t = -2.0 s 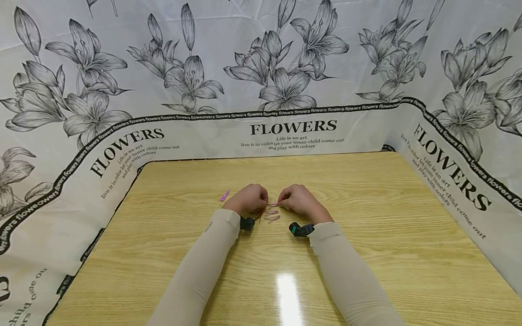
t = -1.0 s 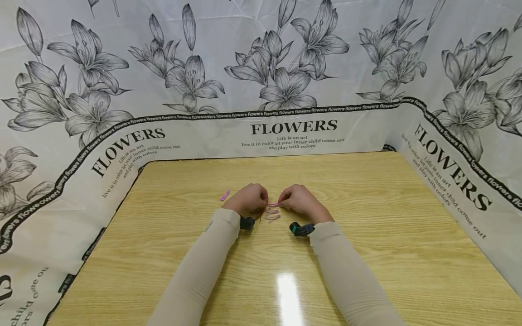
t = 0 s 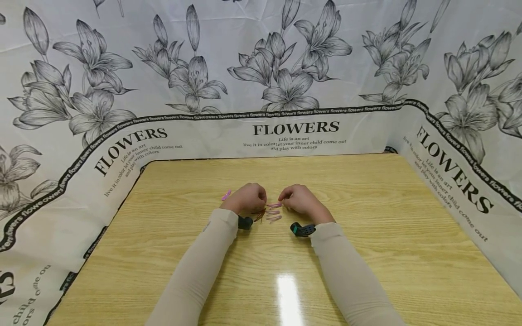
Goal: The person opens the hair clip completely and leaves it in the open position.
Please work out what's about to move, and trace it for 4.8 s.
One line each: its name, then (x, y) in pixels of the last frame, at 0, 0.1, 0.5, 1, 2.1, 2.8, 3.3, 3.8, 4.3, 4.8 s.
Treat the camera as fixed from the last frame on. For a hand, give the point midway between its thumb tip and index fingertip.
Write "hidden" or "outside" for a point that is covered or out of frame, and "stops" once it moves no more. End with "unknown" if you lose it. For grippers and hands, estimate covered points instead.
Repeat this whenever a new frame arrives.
left hand: (270, 204) (270, 204) (266, 201) (260, 200) (235, 197) (229, 198) stops
right hand: (289, 201) (289, 200) (285, 197) (278, 194) (259, 190) (247, 189) (243, 189) (239, 188) stops

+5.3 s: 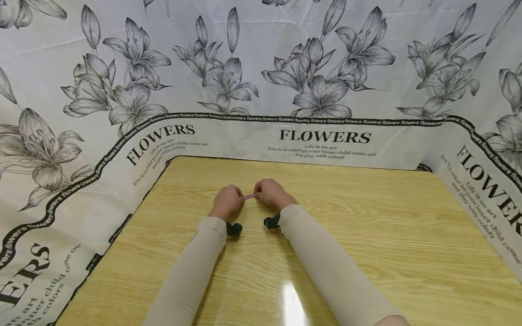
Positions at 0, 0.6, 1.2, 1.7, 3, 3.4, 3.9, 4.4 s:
bright pink hair clip: (249, 197) (252, 195) (257, 192) (261, 193) (281, 202) (286, 202) stops
left hand: (251, 199) (254, 197) (259, 195) (264, 194) (283, 202) (288, 203) stops
right hand: (263, 195) (267, 195) (271, 192) (275, 192) (295, 203) (300, 204) stops

